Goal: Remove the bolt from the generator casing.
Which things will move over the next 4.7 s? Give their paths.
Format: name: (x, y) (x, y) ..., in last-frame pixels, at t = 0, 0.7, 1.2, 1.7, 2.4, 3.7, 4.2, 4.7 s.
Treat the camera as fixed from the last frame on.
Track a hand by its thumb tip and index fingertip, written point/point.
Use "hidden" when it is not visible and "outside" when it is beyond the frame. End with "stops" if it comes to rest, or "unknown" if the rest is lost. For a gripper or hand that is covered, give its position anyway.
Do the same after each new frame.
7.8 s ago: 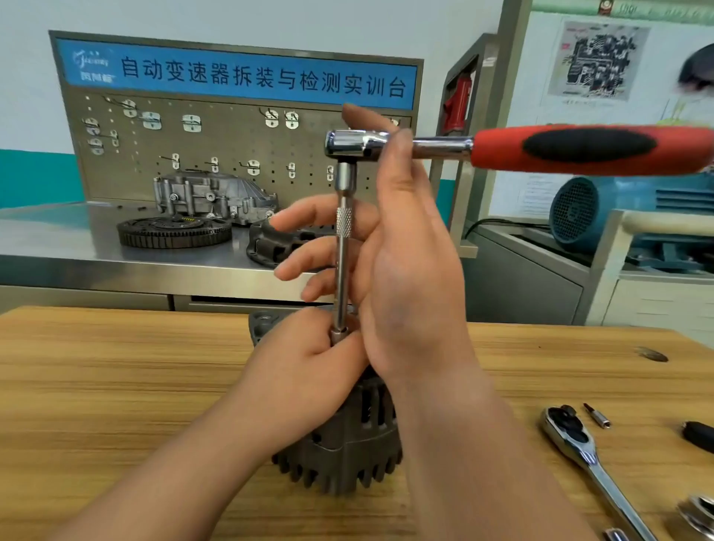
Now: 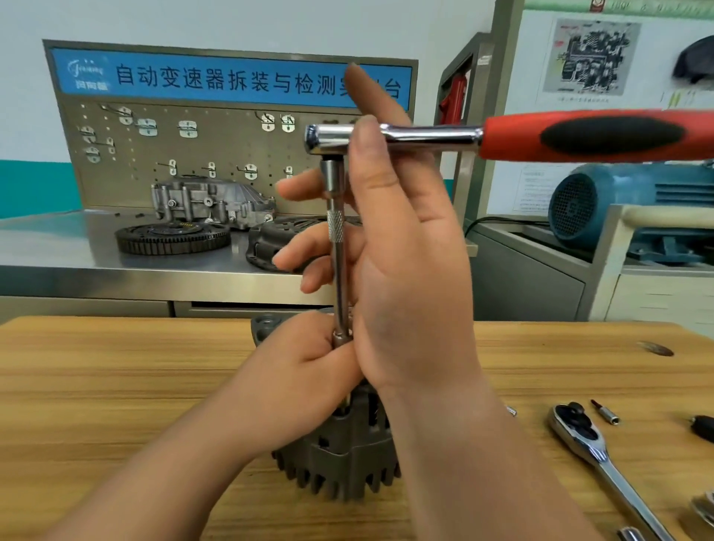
red-handled ratchet with extension bar: (471, 137) (475, 141) (436, 158) (461, 159) (471, 166) (457, 135) (452, 153) (459, 167)
left hand: (378, 341)/(367, 393) (379, 341)/(364, 399) (378, 349)/(343, 377) (385, 367)/(342, 384) (387, 359)/(337, 391) (376, 336)/(349, 363) (383, 332)/(339, 385) (376, 350)/(355, 370)

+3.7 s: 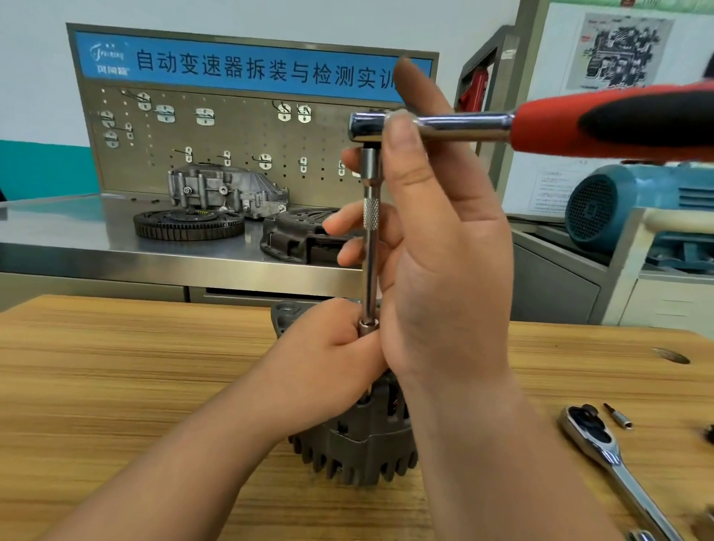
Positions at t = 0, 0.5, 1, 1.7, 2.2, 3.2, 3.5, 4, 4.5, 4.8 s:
red-handled ratchet with extension bar: (500, 127) (493, 145) (499, 160) (518, 143) (444, 122) (434, 119) (434, 125) (453, 141) (463, 142) (470, 120)
gray generator (alternator): (355, 402) (355, 402) (355, 402) (355, 402) (355, 402) (355, 402) (355, 402) (355, 402) (367, 392) (367, 397)
long dark bolt: hidden hidden hidden (355, 387) (351, 385) (472, 419) outside outside stops
left hand: (402, 327)/(370, 352) (407, 323)/(364, 373) (405, 340)/(378, 359) (347, 262)/(350, 300) (332, 253)/(338, 302) (329, 258)/(332, 307) (329, 258)/(332, 308) (332, 263)/(341, 310) (335, 258)/(354, 286) (352, 261)/(376, 269)
right hand: (390, 126)/(377, 66) (429, 130)/(369, 126) (458, 126)/(368, 134) (380, 124)/(319, 151) (326, 393)/(356, 370) (451, 364)/(461, 374) (528, 488)/(534, 492) (509, 448)/(501, 416) (444, 370)/(435, 329) (426, 402)/(433, 393)

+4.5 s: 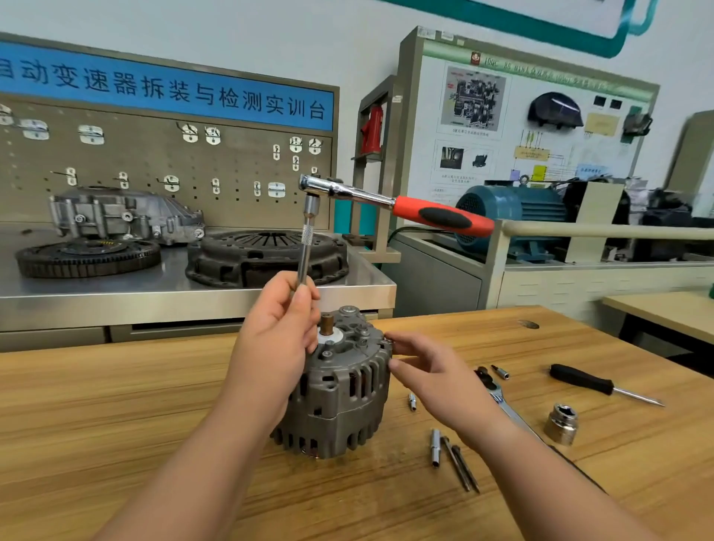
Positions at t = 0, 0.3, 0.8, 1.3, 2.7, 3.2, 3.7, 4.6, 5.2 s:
red-handled ratchet with extension bar: (387, 203) (390, 190) (408, 207) (413, 211) (404, 217) (490, 224) (668, 227) (602, 250) (605, 250)
long chrome socket: hidden hidden hidden hidden (343, 365) (411, 325) (469, 397) (479, 438) (479, 438)
left hand: (303, 284)/(327, 304) (317, 285)/(339, 289) (348, 304)/(364, 301) (353, 313)/(365, 314) (353, 346)/(366, 351) (422, 331)/(425, 363) (469, 391)/(475, 391) (424, 394)/(416, 368) (433, 385)/(438, 375)
right hand: (386, 356)/(376, 327) (377, 381)/(383, 371) (329, 403)/(355, 386) (373, 336)/(377, 326) (377, 195)/(332, 203) (476, 206)/(478, 213) (658, 218)/(659, 221) (590, 238)/(595, 242) (592, 241)/(600, 244)

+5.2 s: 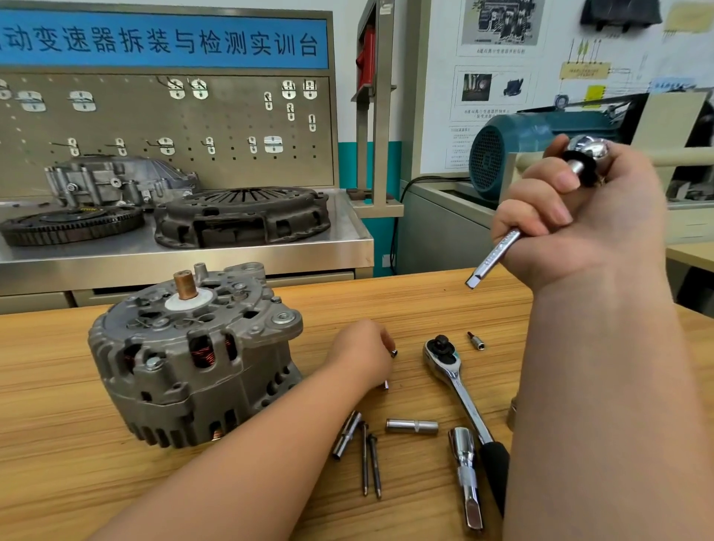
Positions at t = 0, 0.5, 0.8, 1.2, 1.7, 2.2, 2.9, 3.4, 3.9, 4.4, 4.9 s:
red-handled ratchet with extension bar: (586, 159) (593, 160) (598, 161) (594, 163) (599, 176) (578, 165) (508, 121) (436, 113) (264, 178) (189, 161) (152, 166)
small chrome socket: (386, 384) (408, 379) (410, 393) (424, 394) stops
short chrome socket: (394, 352) hidden hidden hidden (408, 349) (444, 324) (416, 295) (288, 302) (127, 349) (88, 358) (35, 366)
left hand: (383, 357)/(393, 346) (401, 375)/(411, 361) (409, 377)/(414, 362) (398, 336)/(397, 332) (408, 348)/(410, 327) (458, 341)/(463, 315) (425, 306)/(428, 306) (329, 294)/(322, 295) (172, 296)/(190, 300) (169, 311)/(188, 307) (165, 317)/(187, 316)
right hand: (571, 149)/(571, 148) (580, 148)/(581, 146) (585, 148)/(587, 146) (584, 152)/(580, 151) (585, 165)/(585, 161) (570, 150)/(560, 154) (513, 92)/(476, 109) (410, 48)/(334, 49) (199, 120)/(129, 136) (119, 116)/(58, 145) (62, 124)/(20, 162)

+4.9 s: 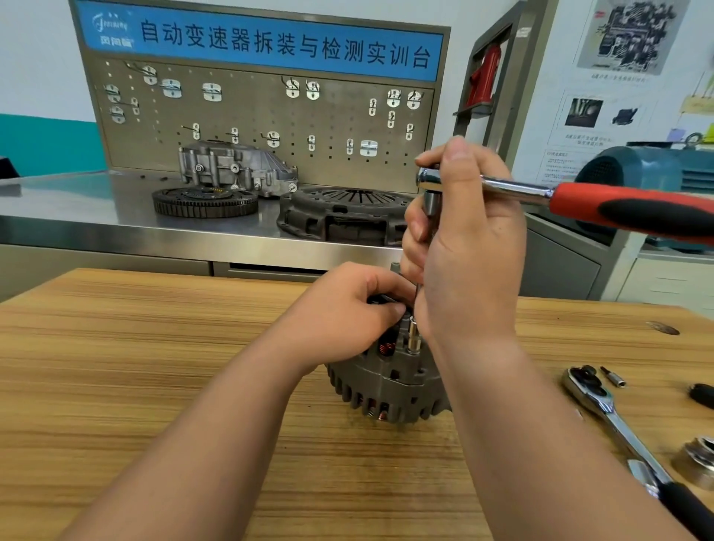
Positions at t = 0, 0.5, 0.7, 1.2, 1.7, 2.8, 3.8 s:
red-handled ratchet with extension bar: (541, 195) (504, 184) (498, 187) (690, 230) outside outside outside
short chrome socket: (414, 337) (413, 338) (413, 337) (535, 323) (564, 413) (608, 443) (608, 443)
slim long chrome socket: (514, 442) (514, 442) (514, 442) (514, 442) hidden hidden (614, 349)
left hand: (399, 307)/(431, 310) (391, 326)/(442, 322) (412, 326)/(434, 325) (537, 308)/(531, 360) (566, 407)/(553, 424) (495, 439)/(497, 423) (600, 369)/(636, 343)
right hand: (446, 150)/(421, 177) (455, 144)/(418, 165) (458, 148)/(417, 167) (696, 179)/(658, 212) outside outside outside

